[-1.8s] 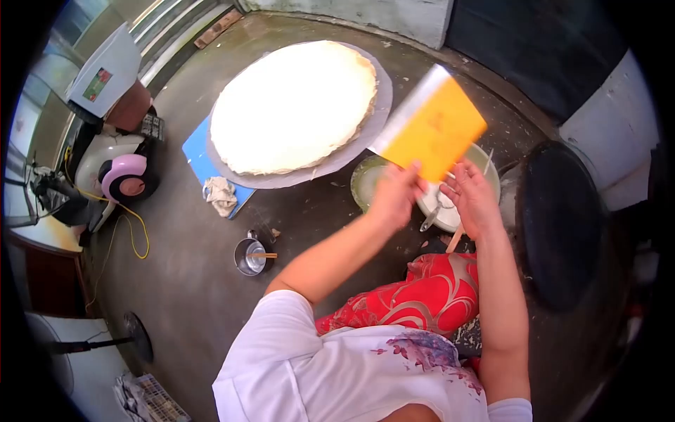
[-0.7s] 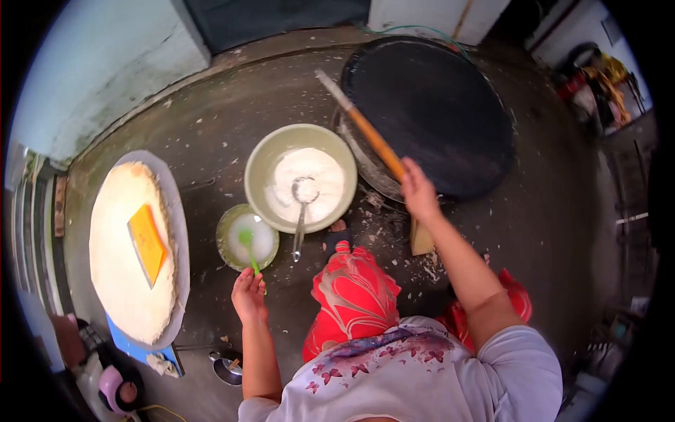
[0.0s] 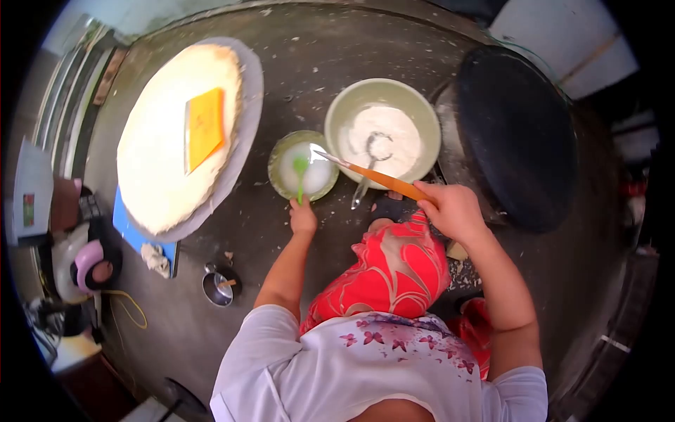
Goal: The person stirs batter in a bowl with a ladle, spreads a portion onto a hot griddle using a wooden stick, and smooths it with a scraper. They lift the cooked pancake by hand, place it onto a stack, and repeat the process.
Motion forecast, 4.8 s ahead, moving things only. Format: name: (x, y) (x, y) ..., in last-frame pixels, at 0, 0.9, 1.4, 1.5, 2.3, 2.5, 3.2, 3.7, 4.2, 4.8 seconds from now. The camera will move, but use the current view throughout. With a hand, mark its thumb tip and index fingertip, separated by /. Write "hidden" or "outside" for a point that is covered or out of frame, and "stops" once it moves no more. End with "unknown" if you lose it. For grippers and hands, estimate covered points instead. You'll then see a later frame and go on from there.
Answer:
long wooden spreading stick: (382, 179) (313, 171) (311, 176) (310, 178) (335, 175) (384, 176) (477, 227) (484, 222) (486, 224) (491, 224)
green plastic spoon: (301, 176) (308, 181) (315, 182) (314, 184) (309, 181) (313, 179) (318, 173) stops
metal ladle: (369, 169) (369, 169) (369, 169) (369, 169) (369, 169) (369, 169) (383, 142) (391, 151) (398, 138) (370, 167)
left hand: (309, 212)/(301, 197) (305, 208)/(306, 208) (312, 214)/(314, 213) (315, 214)/(316, 214) (311, 207)/(310, 208) (328, 200)/(313, 193) (369, 163)/(361, 159) (380, 171)/(373, 172) (393, 157)/(388, 159) (354, 180)/(348, 183)
right hand: (424, 202)/(419, 186) (385, 187)/(377, 179) (379, 186)/(371, 176) (379, 190)/(372, 182) (411, 194)/(406, 192) (447, 220)/(446, 214) (474, 277)/(477, 274) stops

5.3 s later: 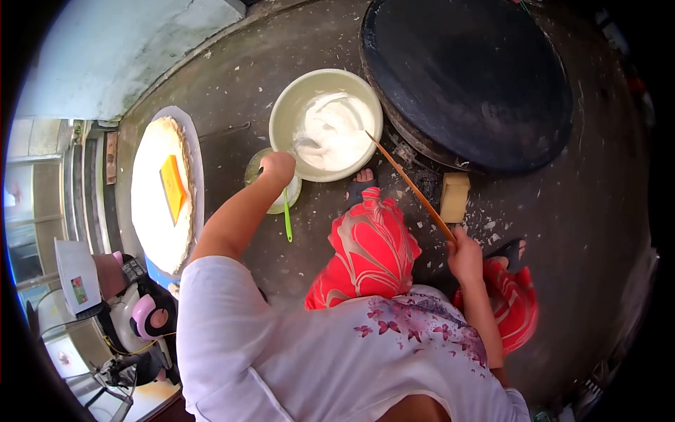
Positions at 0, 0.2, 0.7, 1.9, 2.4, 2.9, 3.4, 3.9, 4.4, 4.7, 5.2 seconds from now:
long wooden spreading stick: (413, 189) (415, 189) (416, 191) (420, 191) (406, 187) (447, 163) (465, 85) (442, 70) (434, 69) (429, 46) (447, 28)
metal ladle: (295, 148) (307, 158) (330, 150) (346, 166) (283, 173) (277, 99) (372, 34) (380, 38) outside outside (300, 93)
left hand: (282, 168)/(280, 165) (290, 171)/(289, 171) (322, 173)/(319, 177) (337, 177)/(345, 184) (270, 205)/(285, 211) (261, 141)/(287, 142) (377, 62)/(384, 65) (382, 75)/(383, 68) (367, 8)/(389, 7) outside (292, 142)/(309, 124)
right hand: (453, 244)/(455, 238) (453, 243)/(456, 239) (451, 246)/(454, 241) (456, 248)/(456, 241) (452, 246)/(454, 240) (469, 247)/(471, 229) (498, 162)/(503, 132) (474, 127)/(473, 103) (491, 131)/(479, 102) (472, 96)/(466, 73) (489, 82)/(482, 59)

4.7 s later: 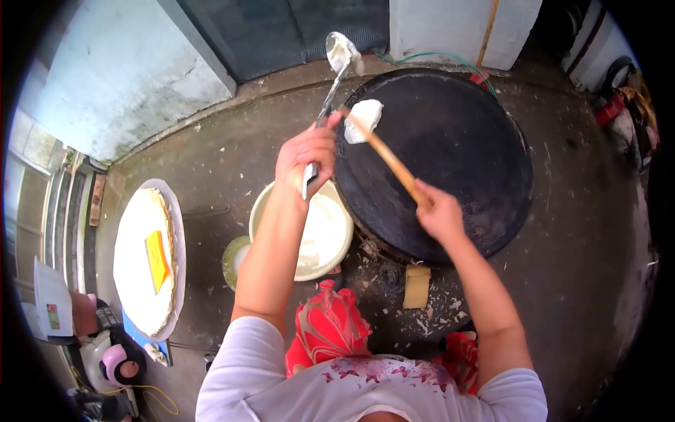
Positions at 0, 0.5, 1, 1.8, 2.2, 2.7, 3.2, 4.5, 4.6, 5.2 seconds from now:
long wooden spreading stick: (388, 158) (407, 135) (387, 139) (426, 110) (451, 115) (425, 137) (467, 111) (514, 149) (505, 150) (485, 146)
metal ladle: (328, 103) (271, 212) (295, 253) (303, 250) (302, 248) (298, 250) (302, 249) (288, 251) (284, 250) (295, 259)
left hand: (317, 124)/(340, 115) (264, 251)/(277, 239) (288, 271)/(296, 263) (295, 272)/(302, 264) (294, 270)/(302, 263) (292, 268)/(300, 263) (294, 271)/(302, 264) (279, 267)/(286, 261) (274, 267)/(279, 262) (286, 277)/(297, 269)
right hand: (425, 203)/(420, 182) (444, 184)/(438, 163) (418, 185)/(416, 163) (443, 157)/(444, 137) (460, 166)/(464, 144) (443, 182)/(449, 157) (467, 160)/(475, 140) (520, 182)/(520, 169) (518, 180)/(516, 168) (505, 184)/(504, 175)

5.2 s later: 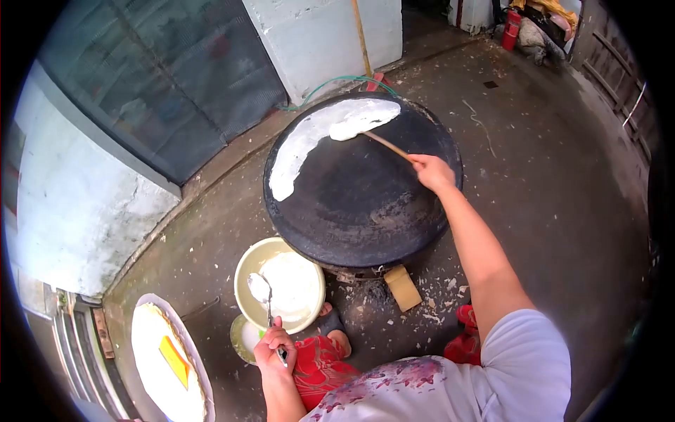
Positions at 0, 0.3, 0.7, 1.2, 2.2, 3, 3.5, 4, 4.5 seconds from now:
long wooden spreading stick: (386, 143) (370, 154) (387, 153) (345, 183) (351, 205) (267, 229) (291, 249) (322, 273) (331, 288)
metal ladle: (270, 311) (262, 315) (261, 322) (261, 323) (258, 327) (250, 334) (248, 336) (252, 338) (254, 335)
left hand: (271, 328)/(275, 318) (266, 331)/(271, 322) (266, 334)/(270, 326) (264, 334)/(272, 327) (262, 340)/(271, 333) (255, 349)/(266, 343) (253, 351)/(263, 345) (255, 350)/(266, 344) (258, 348)/(268, 343)
right hand: (420, 163)/(417, 157) (400, 174)/(396, 167) (410, 181)/(406, 172) (378, 200)/(373, 192) (388, 235)/(382, 226) (290, 271)/(286, 245) (300, 284)/(301, 257) (324, 306)/(330, 277) (339, 316)/(341, 289)

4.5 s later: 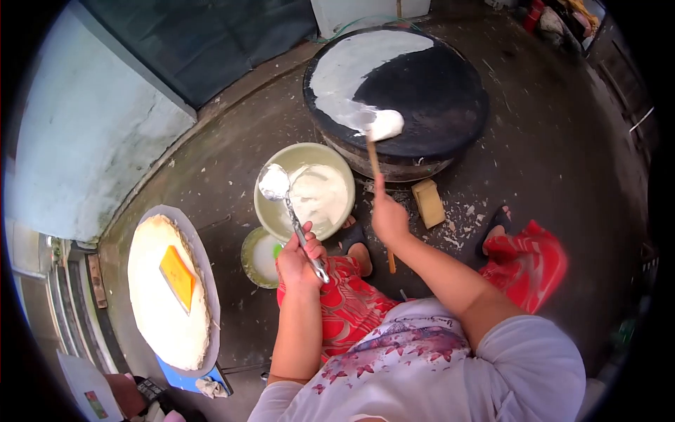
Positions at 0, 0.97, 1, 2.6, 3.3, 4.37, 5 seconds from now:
long wooden spreading stick: (376, 172) (443, 149) (448, 143) (488, 104) (464, 78) (469, 58) (472, 68)
metal ladle: (292, 216) (309, 210) (310, 209) (337, 180) (346, 160) (341, 154) (324, 174)
left hand: (294, 233)/(308, 225) (306, 226)/(323, 217) (306, 225)/(323, 217) (332, 195)/(348, 185) (342, 177)/(357, 167) (338, 176)/(353, 167) (321, 195)/(336, 186)
right hand: (381, 206)/(386, 173) (456, 187)/(453, 167) (461, 184)/(459, 164) (515, 132)/(506, 117) (495, 94)/(483, 81) (482, 81)/(477, 75) (476, 85)/(472, 83)

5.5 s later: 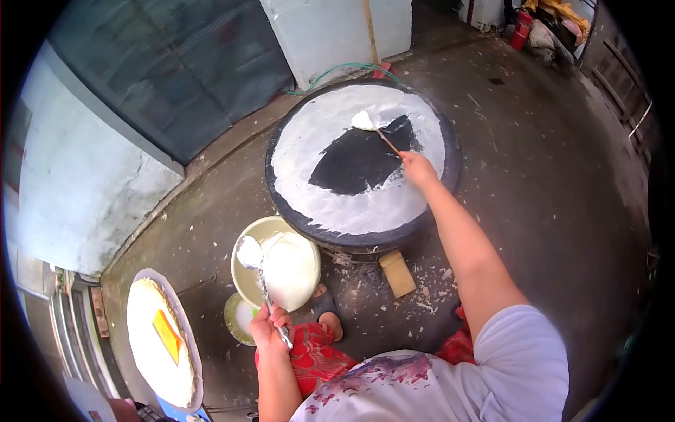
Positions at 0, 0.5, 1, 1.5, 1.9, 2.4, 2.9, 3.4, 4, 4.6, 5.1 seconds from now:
long wooden spreading stick: (388, 141) (368, 157) (374, 164) (370, 190) (373, 190) (376, 189) (412, 166) (432, 154) (456, 165) (400, 188) (384, 215)
right hand: (408, 160)/(405, 153) (396, 175)/(392, 169) (402, 185)/(398, 177) (395, 219)/(385, 202) (393, 227)/(387, 207) (407, 217)/(401, 200) (430, 206)/(425, 190) (445, 193)/(446, 181) (467, 186)/(461, 181) (426, 206)/(422, 199) (418, 224)/(412, 216)

